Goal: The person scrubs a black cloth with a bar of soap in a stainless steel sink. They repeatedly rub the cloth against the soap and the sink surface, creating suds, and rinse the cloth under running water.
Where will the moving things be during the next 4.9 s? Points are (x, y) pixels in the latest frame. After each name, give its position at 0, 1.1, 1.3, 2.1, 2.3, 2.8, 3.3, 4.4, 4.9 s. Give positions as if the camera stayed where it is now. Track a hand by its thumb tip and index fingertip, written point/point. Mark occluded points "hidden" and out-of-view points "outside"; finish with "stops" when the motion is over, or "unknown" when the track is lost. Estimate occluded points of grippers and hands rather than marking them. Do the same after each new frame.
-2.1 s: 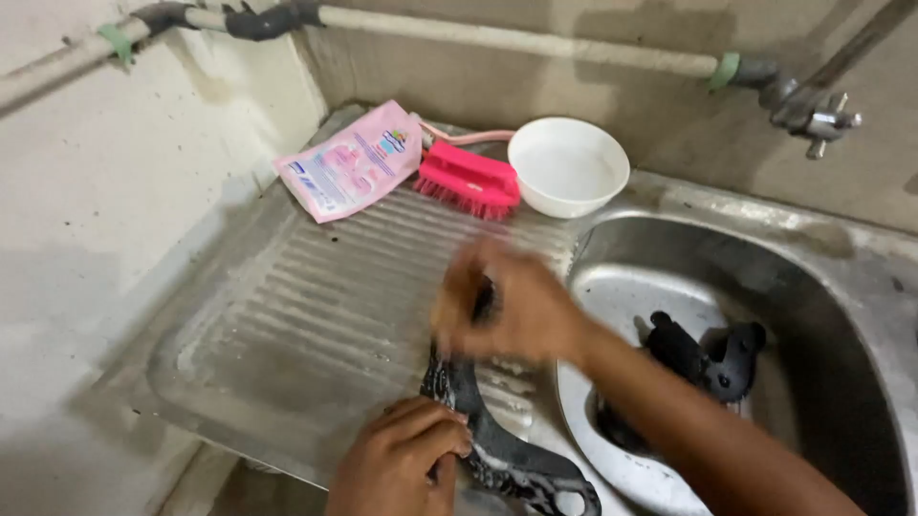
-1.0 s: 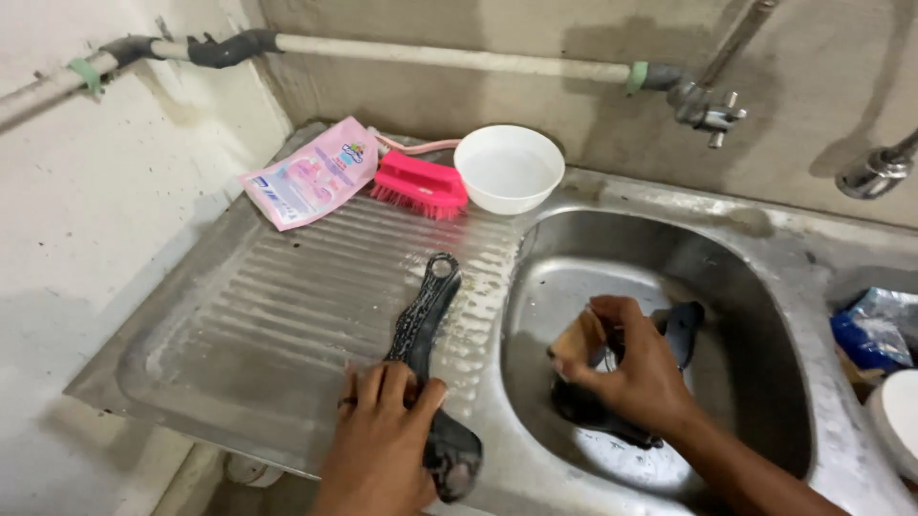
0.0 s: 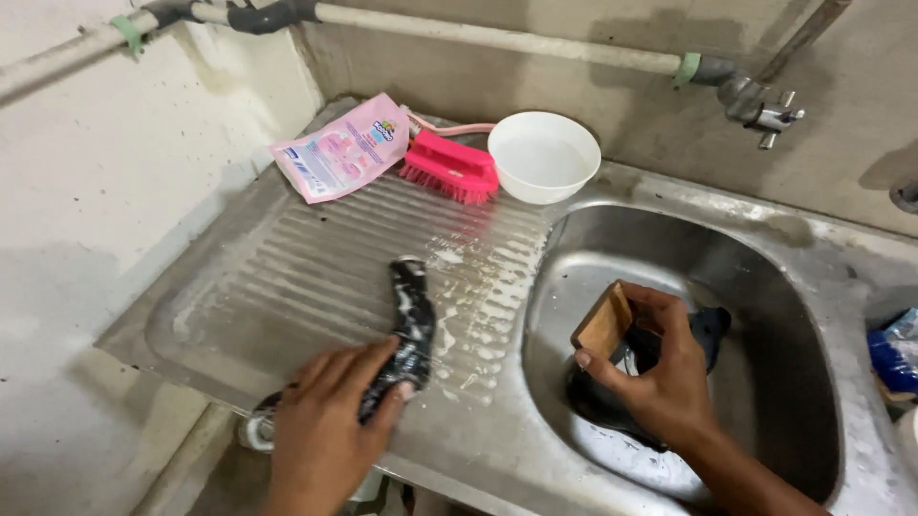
wooden scrub brush: (602, 321) (500, 373) (510, 357) (502, 348) (522, 295) (520, 286) (519, 320) (480, 309) (485, 299)
black curved strap with end loops: (399, 365) (462, 414) (473, 413) (460, 397) (466, 396) (472, 400) (467, 399) (454, 394) (458, 393)
left hand: (403, 386)/(394, 343) (478, 433)/(448, 419) (476, 427)/(446, 418) (452, 414)/(450, 383) (451, 413)/(452, 381) (454, 420)/(455, 387) (462, 451)/(454, 385) (429, 437)/(416, 401) (427, 442)/(412, 423)
right hand: (583, 356)/(627, 295) (497, 421)/(492, 343) (506, 404)/(512, 323) (492, 400)/(503, 306) (503, 325)/(528, 261) (516, 301)/(540, 254) (501, 355)/(525, 281) (463, 342)/(492, 300) (466, 335)/(491, 281)

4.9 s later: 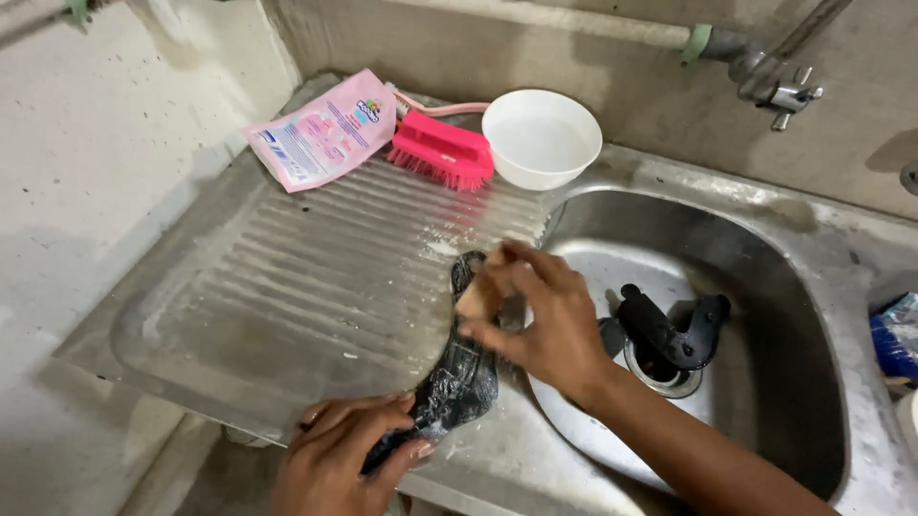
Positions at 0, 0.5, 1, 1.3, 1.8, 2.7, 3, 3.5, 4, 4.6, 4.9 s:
wooden scrub brush: (482, 291) (457, 321) (473, 373) (502, 329) (501, 341) (504, 322) (484, 368) (496, 373) (469, 351) (478, 332) (499, 283)
black curved strap with end loops: (456, 390) (450, 392) (436, 394) (451, 375) (452, 367) (461, 327) (457, 309) (466, 308) (456, 284) (469, 271) (473, 301)
left hand: (425, 442)/(408, 424) (419, 437)/(418, 417) (417, 430)/(425, 413) (418, 426)/(424, 411) (412, 423)/(420, 411) (442, 435)/(458, 392) (458, 443)/(456, 384) (454, 434)/(452, 375) (446, 426)/(424, 377) (457, 419)/(418, 355) (459, 417)/(429, 359)
right hand: (462, 330)/(488, 272) (439, 353)/(449, 296) (468, 438)/(465, 362) (482, 383)/(492, 297) (492, 398)/(490, 305) (493, 373)/(506, 281) (481, 440)/(480, 354) (486, 448)/(483, 360) (467, 415)/(465, 342) (473, 383)/(478, 327) (482, 345)/(500, 286)

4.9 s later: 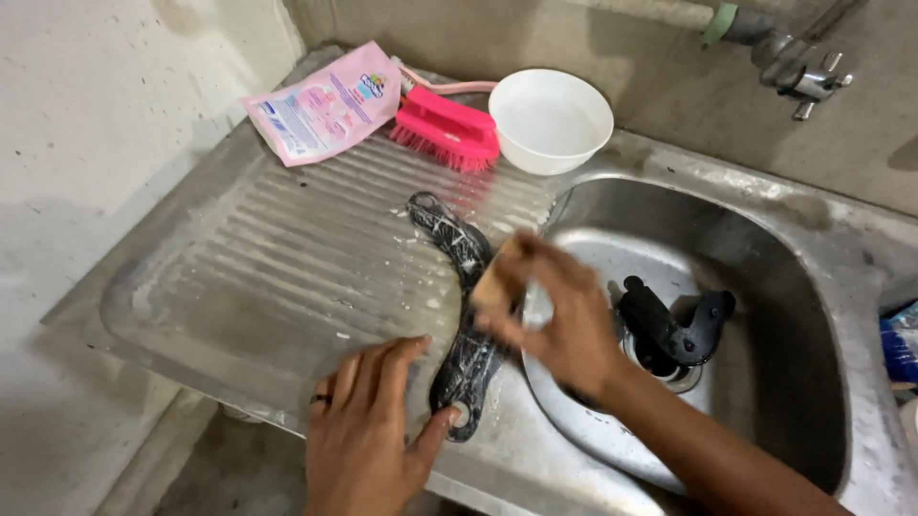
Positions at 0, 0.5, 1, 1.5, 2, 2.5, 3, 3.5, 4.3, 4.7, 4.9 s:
wooden scrub brush: (501, 277) (519, 287) (509, 324) (542, 296) (506, 297) (522, 295) (525, 306) (537, 310) (473, 366) (498, 303) (505, 319)
black curved strap with end loops: (473, 294) (476, 308) (468, 302) (492, 295) (486, 285) (491, 294) (491, 304) (491, 296) (494, 278) (475, 296) (474, 304)
left hand: (453, 411)/(426, 350) (458, 414)/(446, 364) (459, 421)/(456, 370) (472, 305)/(483, 268) (487, 283)/(488, 260) (494, 278)/(489, 265) (493, 288)/(482, 269) (487, 282)/(481, 269) (487, 284)/(480, 265) (482, 280)/(474, 271) (481, 285)/(475, 271)
right hand: (480, 339)/(502, 280) (500, 332)/(524, 277) (499, 365)/(513, 295) (522, 325)/(553, 259) (483, 352)/(509, 280) (500, 343)/(525, 279) (509, 365)/(526, 296) (516, 363)/(538, 289) (462, 429)/(468, 345) (480, 355)/(500, 293) (496, 371)/(516, 313)

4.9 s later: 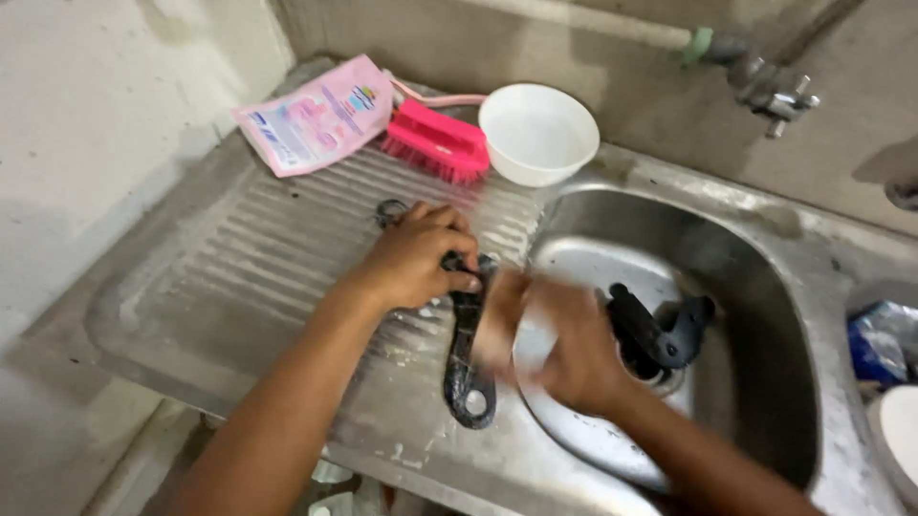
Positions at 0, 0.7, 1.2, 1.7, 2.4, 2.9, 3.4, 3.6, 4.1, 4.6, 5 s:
wooden scrub brush: (499, 318) (767, 312) (771, 315) (780, 315) (598, 122) (550, 99) (526, 161) (490, 249) (469, 262) (494, 244) (533, 279)
black curved strap with end loops: (468, 304) (569, 321) (547, 359) stops
black L-shaped fabric pad: (666, 343) (666, 343) (664, 335) (636, 285) (473, 217) (449, 259) (448, 295) (450, 309) (443, 312) (467, 314) (485, 326)
left hand: (475, 284)/(468, 271) (535, 309)/(541, 281) (637, 360)/(660, 299) (612, 294)/(610, 258) (454, 193)/(462, 232) (435, 225)/(439, 222) (448, 254)/(436, 260) (438, 259)/(427, 229) (541, 436)/(513, 354) (528, 414)/(502, 348) (505, 343)/(449, 261)
right hand: (490, 370)/(510, 312) (739, 325)/(786, 290) (739, 334)/(782, 293) (751, 329)/(797, 288) (575, 142)/(611, 98) (523, 110)/(555, 95) (498, 168)/(517, 137) (479, 271)/(497, 214) (448, 311)/(466, 239) (484, 271)/(506, 221) (519, 299)/(542, 252)

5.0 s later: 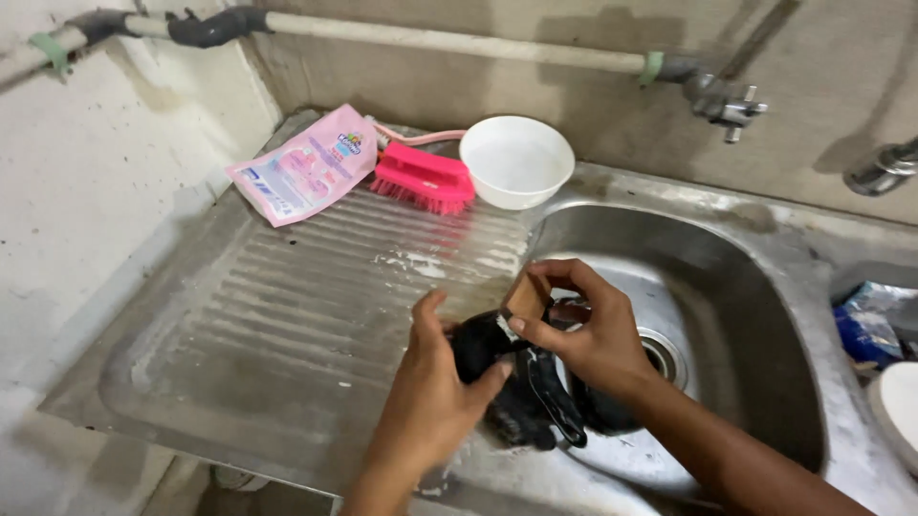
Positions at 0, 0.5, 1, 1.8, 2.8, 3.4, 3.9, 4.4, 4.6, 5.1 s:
wooden scrub brush: (525, 301) (694, 296) (651, 310) (663, 303) (511, 149) (542, 145) (675, 276) (640, 310) (706, 262) (697, 271)
black L-shaped fabric pad: (485, 351) (612, 309) (604, 307) (587, 299) (598, 319) (597, 305) (624, 317) (608, 298) (617, 314) (602, 309)
left hand: (506, 366)/(443, 292) (633, 345)/(587, 306) (640, 360)/(611, 280) (618, 344)/(575, 269) (563, 266)/(578, 293) (569, 278)/(574, 282) (602, 285)/(622, 264) (594, 287)/(618, 257) (601, 292)/(617, 264) (577, 286)/(594, 261)
right hand: (515, 322)/(531, 274) (665, 325)/(729, 268) (629, 339)/(673, 285) (646, 329)/(688, 278) (487, 160)/(511, 153) (524, 154)/(558, 120) (650, 308)/(689, 249) (611, 356)/(666, 291) (685, 271)/(724, 237) (671, 291)/(724, 250)

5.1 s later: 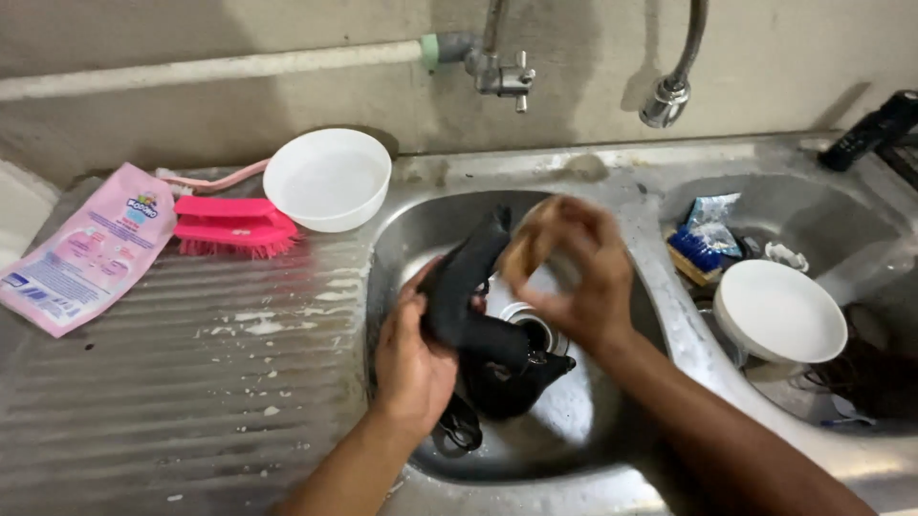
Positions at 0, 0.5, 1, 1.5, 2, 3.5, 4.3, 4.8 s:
wooden scrub brush: (528, 247) (484, 293) (538, 258) (507, 311) (515, 298) (551, 260) (470, 332) (505, 261)
black L-shaped fabric pad: (456, 308) (452, 312) (446, 332) (433, 363) (427, 357) (429, 307) (421, 312) (448, 320)
left hand: (422, 295)/(438, 261) (443, 295)/(452, 266) (442, 284)/(444, 277) (467, 315)/(469, 307) (454, 304)/(460, 302) (440, 279)/(432, 271) (440, 295)/(447, 297) (438, 283)/(456, 272)
right hand: (513, 272)/(543, 221) (469, 336)/(499, 273) (525, 312)/(546, 230) (499, 368)/(495, 286) (507, 350)/(510, 260) (522, 268)/(551, 223) (451, 392)/(484, 302) (487, 284)/(516, 230)

